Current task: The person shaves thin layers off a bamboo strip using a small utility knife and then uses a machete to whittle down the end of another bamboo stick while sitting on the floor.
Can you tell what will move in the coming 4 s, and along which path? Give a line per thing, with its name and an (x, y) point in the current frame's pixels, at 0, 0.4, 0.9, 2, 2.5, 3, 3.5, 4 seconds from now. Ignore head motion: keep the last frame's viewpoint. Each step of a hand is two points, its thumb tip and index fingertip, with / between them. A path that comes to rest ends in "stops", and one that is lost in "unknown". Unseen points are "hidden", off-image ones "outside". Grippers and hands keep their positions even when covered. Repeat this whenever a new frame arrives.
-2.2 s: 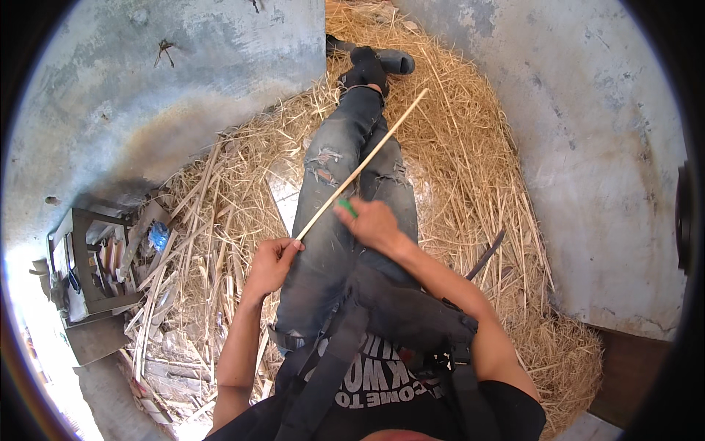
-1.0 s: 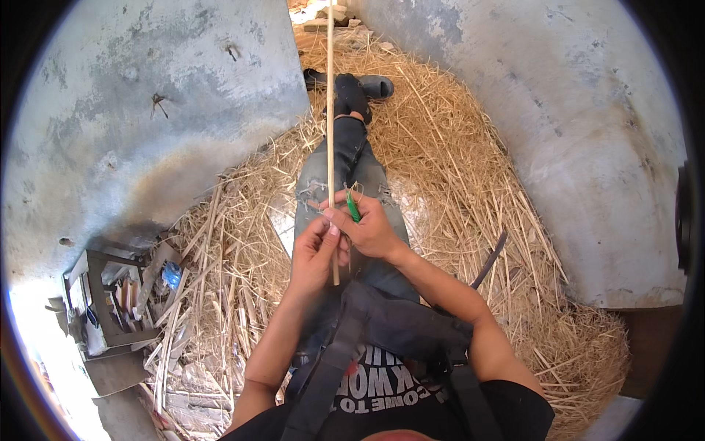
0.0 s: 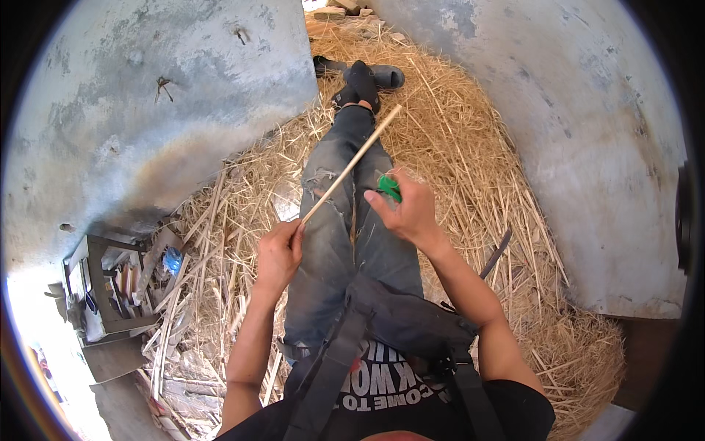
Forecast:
thin bamboo strip: (344, 174) (344, 201) (348, 203) (325, 251) (407, 128) hidden hidden hidden
green utility knife: (389, 187) (386, 172) (349, 225) (437, 166) (505, 212) (451, 270) (435, 286) (435, 286)
machete: (495, 256) (495, 256) (495, 256) (495, 256) (495, 256) (495, 256) (478, 266) (481, 274)
wide flat bamboo stick: hidden hidden hidden hidden hidden hidden (225, 267) (222, 162)
left hand: (303, 227)/(302, 224) (305, 248)/(304, 244) (315, 247)/(314, 240) (311, 265)/(311, 257) (210, 275)/(194, 266) (286, 322)/(278, 309) (233, 276)/(225, 259) (188, 210)/(177, 189)
right hand: (371, 192)/(382, 190) (377, 172)/(384, 185) (338, 224)/(353, 231) (437, 153)/(435, 156) (522, 188)/(517, 200) (446, 268)/(445, 270) (471, 272)/(481, 275) (457, 293)/(459, 297)

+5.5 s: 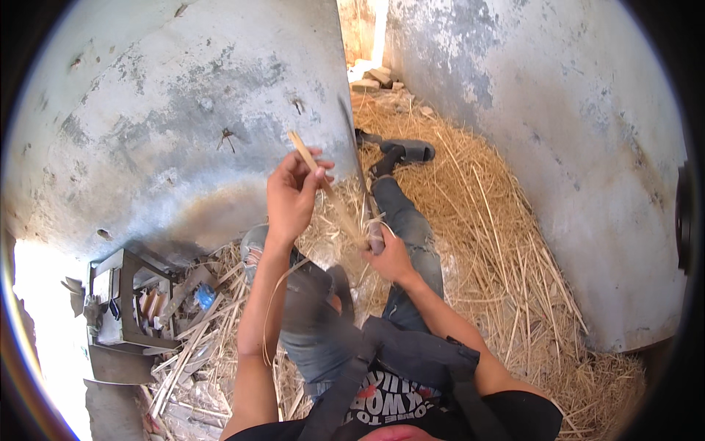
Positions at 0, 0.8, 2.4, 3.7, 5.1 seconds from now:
machete: (362, 182) (360, 159) (371, 196) (377, 146) (402, 158)
wide flat bamboo stick: (327, 190) (352, 175) (342, 162) (352, 162) (352, 158)
left hand: (321, 165)/(316, 150) (345, 160)/(345, 155) (333, 146)/(332, 143) (344, 150)/(344, 144) (344, 145)/(345, 143)
right hand: (362, 254)/(371, 231) (403, 242)/(406, 251) (395, 244)/(393, 260) (396, 219)/(396, 240) (418, 224)/(417, 232)

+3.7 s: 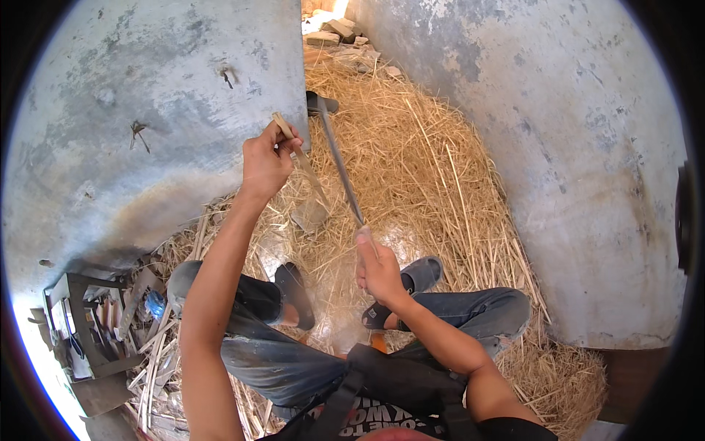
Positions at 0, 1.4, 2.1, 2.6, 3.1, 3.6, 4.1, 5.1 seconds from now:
machete: (345, 182) (375, 195) (363, 208) (340, 227) (336, 219) (345, 222) (346, 231) (330, 200)
wide flat bamboo stick: (302, 160) (301, 153) (301, 165) (314, 163) (291, 119) (291, 115) (292, 116) (305, 159)
left hand: (291, 142)/(290, 134) (291, 134)/(292, 131) (285, 115)/(302, 137) (308, 117)/(317, 144) (263, 110)/(296, 128) (265, 107)/(298, 119) (269, 100)/(300, 118) (271, 106)/(294, 124)
right hand: (361, 239)/(360, 263) (388, 240)/(385, 243) (375, 243)/(368, 257) (356, 250)/(352, 270) (356, 233)/(347, 254) (360, 240)/(355, 256) (353, 246)/(345, 263) (350, 232)/(346, 249)

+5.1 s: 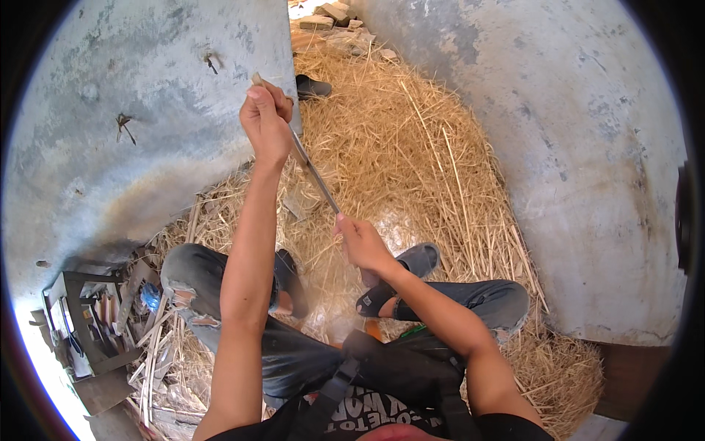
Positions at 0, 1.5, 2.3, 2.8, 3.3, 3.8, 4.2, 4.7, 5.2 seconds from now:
machete: (319, 184) (331, 194) (368, 164) (353, 161) (364, 165) (347, 156) (340, 199) (341, 222) (336, 166)
wide flat bamboo stick: (290, 141) (274, 125) (255, 109) (268, 106) (259, 104) (279, 146) (285, 149) (286, 146) (277, 136)
left hand: (253, 87)/(278, 105) (273, 123)/(286, 142) (254, 108)/(269, 132) (266, 108)/(280, 130) (256, 105)/(275, 126) (246, 99)/(265, 126) (253, 98)/(274, 127) (249, 98)/(269, 125) (261, 94)/(270, 108)
right hand: (340, 217)/(337, 235) (349, 210)/(340, 234) (372, 197)/(352, 212) (350, 208)/(335, 223) (354, 212)/(334, 226) (353, 194)/(340, 213) (348, 215)/(341, 233) (343, 231)/(335, 250) (345, 205)/(331, 225)

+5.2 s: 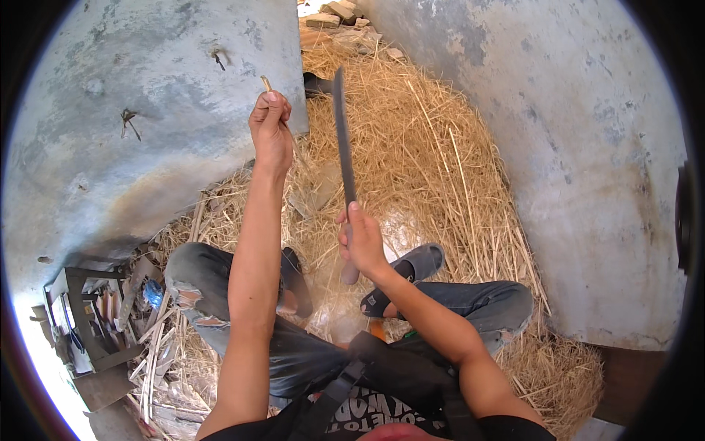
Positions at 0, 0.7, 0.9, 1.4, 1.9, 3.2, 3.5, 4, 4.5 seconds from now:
machete: (346, 165) (336, 208) (357, 157) (353, 163) (422, 169) (496, 171) (509, 177) (357, 166) (327, 189)
wide flat bamboo stick: (287, 135) (293, 142) (288, 140) (280, 142) (301, 170) (375, 187) (300, 126) (304, 144) (287, 142)
left hand: (272, 91)/(281, 106) (272, 92)/(280, 102) (268, 92)/(274, 101) (257, 99)/(266, 109) (177, 158)/(195, 155) (369, 190)/(382, 164) (305, 126)/(307, 114) (294, 126)/(294, 117) (284, 124)/(280, 115)
right hand: (353, 205)/(339, 224) (340, 220)/(334, 239) (358, 200)/(344, 218) (357, 200)/(350, 218) (388, 176)/(393, 188) (454, 163)/(461, 172) (471, 167)/(477, 175) (359, 209)/(353, 215) (343, 225)/(339, 232)

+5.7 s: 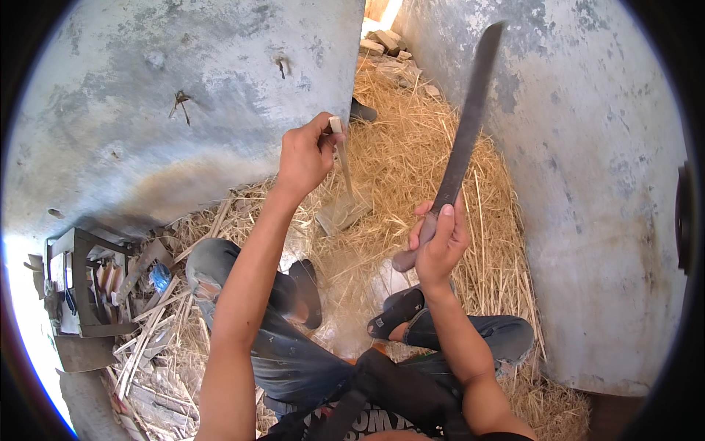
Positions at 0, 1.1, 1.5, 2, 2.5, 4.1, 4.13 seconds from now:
machete: (459, 158) (378, 220) (399, 195) (365, 212) (366, 215) (380, 190) (382, 185)
left hand: (331, 135)/(336, 130) (344, 129)/(343, 130) (345, 135)/(341, 134) (346, 142)/(340, 141) (335, 128)/(332, 126) unknown
right hand: (441, 210)/(442, 184) (389, 261)/(385, 241) (410, 244)/(407, 217) (375, 241)/(370, 229) (384, 242)/(375, 230) (383, 243)/(380, 223) (384, 243)/(382, 222)

